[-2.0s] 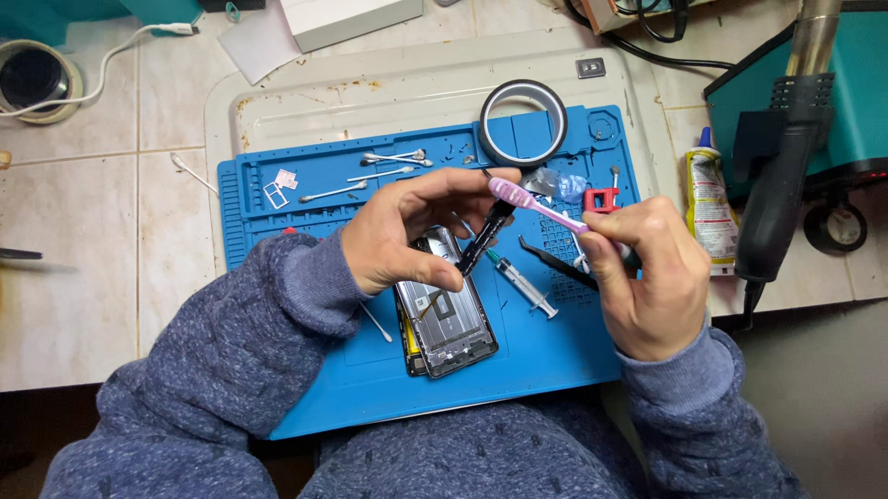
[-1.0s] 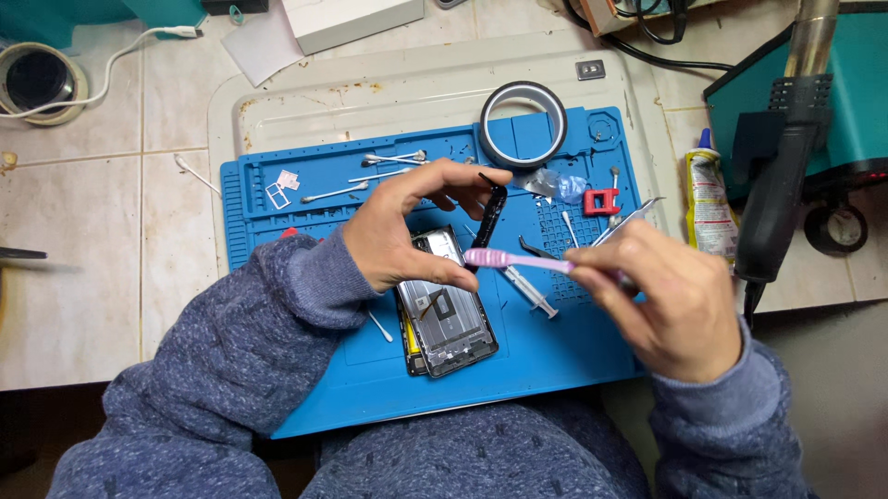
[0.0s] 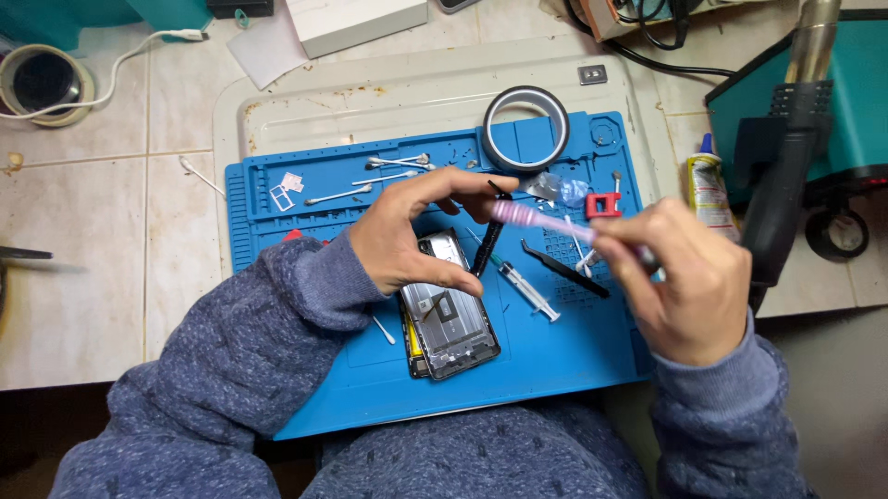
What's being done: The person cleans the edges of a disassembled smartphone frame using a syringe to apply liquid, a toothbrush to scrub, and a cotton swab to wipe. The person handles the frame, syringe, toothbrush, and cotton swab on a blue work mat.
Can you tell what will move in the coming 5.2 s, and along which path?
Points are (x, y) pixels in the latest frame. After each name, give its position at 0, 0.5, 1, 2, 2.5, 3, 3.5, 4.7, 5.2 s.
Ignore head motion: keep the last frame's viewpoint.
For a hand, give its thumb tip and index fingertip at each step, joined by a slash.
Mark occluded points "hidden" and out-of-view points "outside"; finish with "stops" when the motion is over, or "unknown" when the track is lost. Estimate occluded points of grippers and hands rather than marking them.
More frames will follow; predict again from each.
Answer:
narrow black phone frame piece: (490, 236) (488, 234) (489, 227) (489, 232) (487, 235) (489, 235) (479, 228) (485, 265) (493, 224)
pink and white toothbrush: (577, 231) (582, 218) (557, 262) (558, 274) (586, 227) (569, 220) (570, 230) (551, 239) (571, 228)
left hand: (482, 294)/(508, 187) (474, 300)/(503, 188) (474, 297)/(495, 181) (469, 306)/(498, 192) (469, 295)/(496, 197) (468, 289)/(506, 193) (462, 275)/(484, 163) (445, 222)/(492, 188) (496, 287)/(478, 130)
right hand: (598, 233)/(609, 225) (594, 226)/(600, 215) (572, 273)/(567, 261) (575, 276)/(575, 260) (600, 233)/(610, 221) (582, 226)/(590, 218) (586, 237)/(593, 226) (521, 282)/(515, 275) (527, 262)/(546, 271)

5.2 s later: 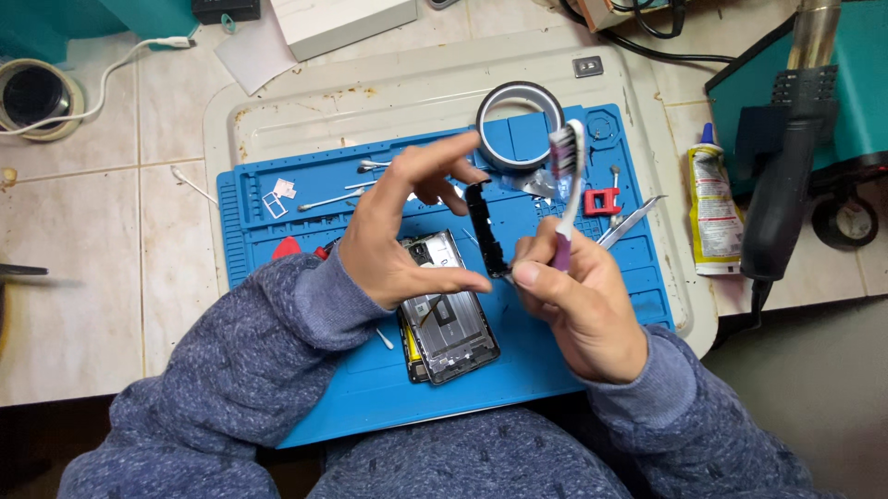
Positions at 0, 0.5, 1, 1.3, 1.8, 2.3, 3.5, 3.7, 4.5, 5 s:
narrow black phone frame piece: (484, 230) (481, 225) (473, 225) (471, 226) (457, 216) (452, 216) (476, 239) (479, 252) (469, 242) (480, 254)
pink and white toothbrush: (565, 231) (552, 231) (573, 252) (546, 276) (555, 278) (552, 276) (553, 270) (579, 232) (563, 247) (576, 236)
left hand: (489, 296)/(464, 135) (499, 293)/(470, 156) (492, 285)/(475, 167) (491, 301)/(479, 174) (476, 296)/(457, 154) (474, 298)/(452, 152) (473, 317)/(492, 175) (471, 315)/(501, 190) (457, 313)/(492, 177) (474, 318)/(506, 195)
right hand: (520, 268)/(540, 276) (507, 269)/(537, 278) (612, 243)/(544, 261) (566, 276)/(556, 277) (572, 279)/(562, 270) (567, 279)/(560, 265) (563, 281)/(562, 259) (589, 236)/(598, 225) (580, 249)/(580, 241) (585, 239)/(597, 234)

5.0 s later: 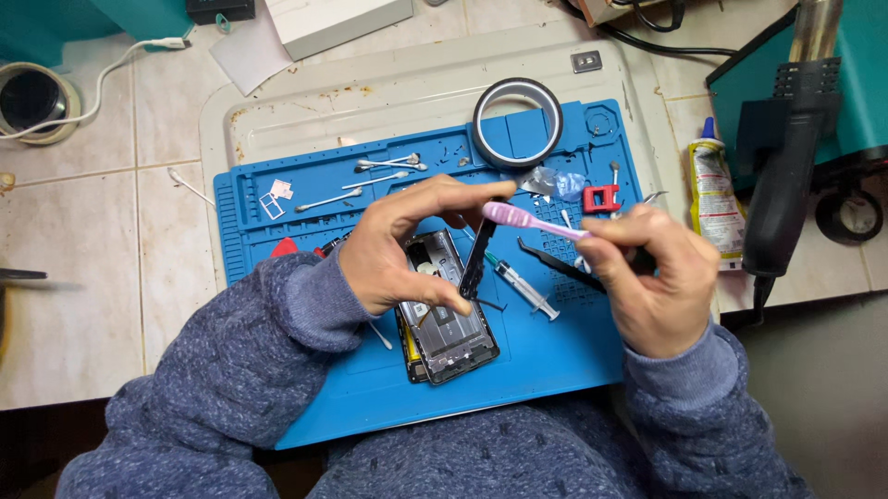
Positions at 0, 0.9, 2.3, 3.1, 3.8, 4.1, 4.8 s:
narrow black phone frame piece: (477, 254) (478, 270) (451, 209) (436, 198) (462, 230) (469, 257) (457, 229)
pink and white toothbrush: (574, 234) (583, 246) (558, 275) (510, 279) (538, 283) (569, 239) (570, 249)
left hand: (472, 318)/(503, 194) (455, 328)/(508, 222) (451, 284)/(461, 147) (435, 278)/(442, 136) (456, 304)/(474, 161) (455, 319)/(496, 194) (457, 303)/(466, 163)
right hand: (584, 237)/(596, 232) (583, 257)/(591, 234) (568, 281)/(567, 264) (531, 289)/(522, 285) (546, 292)/(541, 274) (580, 246)/(583, 234) (570, 248)/(592, 251)

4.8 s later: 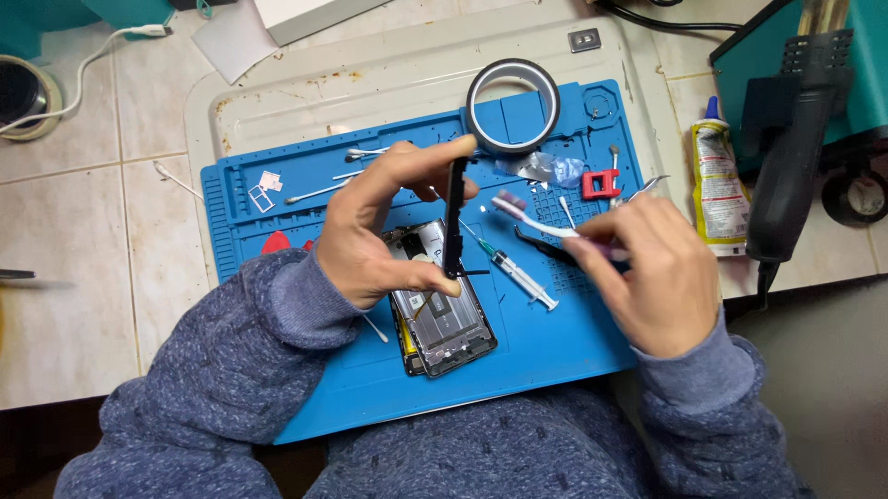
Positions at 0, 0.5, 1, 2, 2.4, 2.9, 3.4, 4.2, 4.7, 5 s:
narrow black phone frame piece: (454, 218) (432, 215) (438, 207) (449, 213) (447, 212) (439, 212) (428, 187) (452, 202) (459, 210) (463, 213)
pink and white toothbrush: (572, 237) (543, 233) (543, 233) (543, 233) (543, 233) (543, 233) (543, 233) (579, 238) (599, 229) (603, 241)
syringe with green needle hub: (523, 279) (515, 280) (613, 260) (604, 253) (603, 252) (611, 256) (579, 248) (541, 281) stops
left hand: (455, 295)/(461, 148) (428, 304)/(434, 140) (438, 298)/(438, 136) (449, 301)/(449, 141) (448, 300)/(448, 140) (444, 302)/(435, 140) (443, 273)/(423, 117) (466, 265)/(453, 131) (471, 271)/(467, 144) (471, 276)/(470, 149)
right hand: (572, 235)/(594, 238) (506, 313)/(545, 281) (608, 277)/(628, 254) (651, 254)/(661, 246) (650, 256)/(659, 247) (652, 253)/(665, 245) (581, 251)/(599, 234) (581, 246)/(593, 219) (605, 234)/(603, 203) (613, 240)/(609, 213)

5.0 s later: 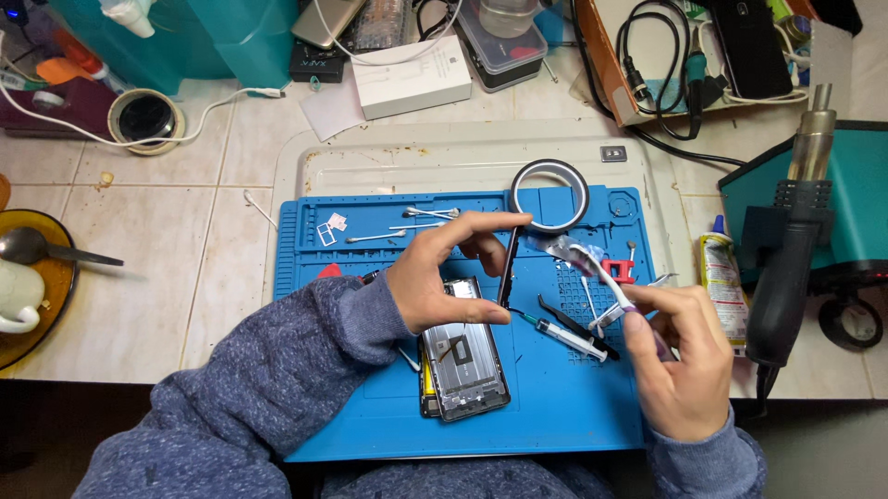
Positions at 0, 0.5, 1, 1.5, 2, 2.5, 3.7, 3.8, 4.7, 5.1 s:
narrow black phone frame piece: (509, 268) (510, 274) (512, 275) (511, 269) (512, 270) (515, 268) (494, 246) (492, 242) (503, 263) (493, 242)
pink and white toothbrush: (626, 304) (631, 310) (645, 307) (664, 317) (618, 312) (620, 304) (569, 316) (577, 314) (579, 322) (560, 318)
left hand: (508, 320)/(522, 218) (511, 327)/(528, 226) (512, 329)/(533, 229) (514, 330)/(528, 220) (512, 322)/(524, 225) (517, 324)/(531, 226) (506, 317)/(506, 194) (502, 313)/(501, 188) (505, 335)/(516, 212) (493, 297)/(501, 200)
right hand: (630, 314)/(629, 291) (624, 319)/(635, 301) (643, 318)/(634, 305) (642, 317)/(634, 302) (634, 314)/(628, 304) (629, 314)/(628, 303) (569, 330)/(559, 311) (575, 329)/(564, 310) (564, 328)/(557, 310) (554, 331)/(563, 325)

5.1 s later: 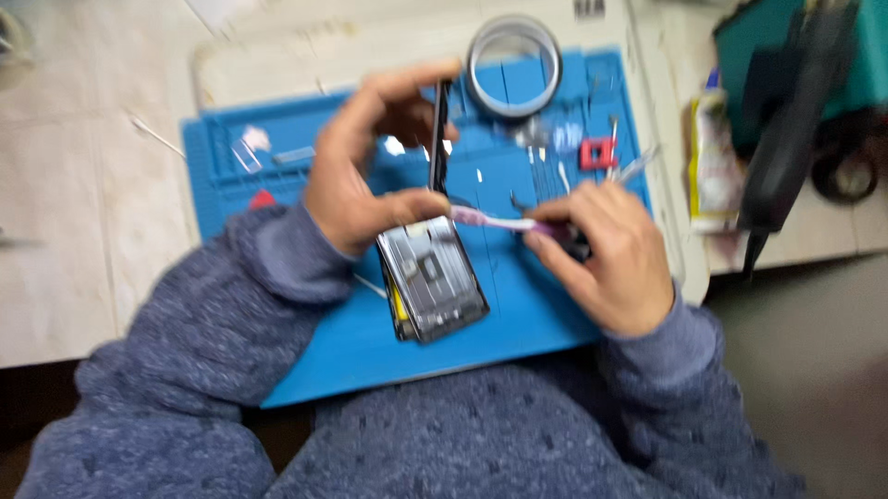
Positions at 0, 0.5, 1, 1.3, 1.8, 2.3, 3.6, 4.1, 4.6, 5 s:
narrow black phone frame piece: (440, 137) (442, 143) (446, 146) (441, 140) (435, 140) (442, 144) (408, 125) (412, 140) (438, 181) (440, 177)
pink and white toothbrush: (531, 226) (521, 239) (520, 240) (547, 219) (544, 225) (529, 232) (542, 217) (516, 221) (542, 186) (521, 223)
left hand: (447, 209)/(444, 78) (447, 206)/(450, 78) (453, 207)/(453, 83) (453, 214)/(447, 75) (441, 223)/(439, 71) (447, 228)/(444, 73) (407, 214)/(407, 42) (414, 225)/(427, 59) (421, 253)/(466, 104) (417, 255)/(471, 113)
right hand: (528, 235)/(538, 228) (512, 242)/(516, 226) (510, 246)/(515, 226) (535, 230)/(540, 221) (553, 237)/(543, 219) (531, 241)/(529, 225) (542, 226)/(536, 212) (525, 232)/(512, 221) (537, 210)/(534, 196) (524, 238)/(515, 220)

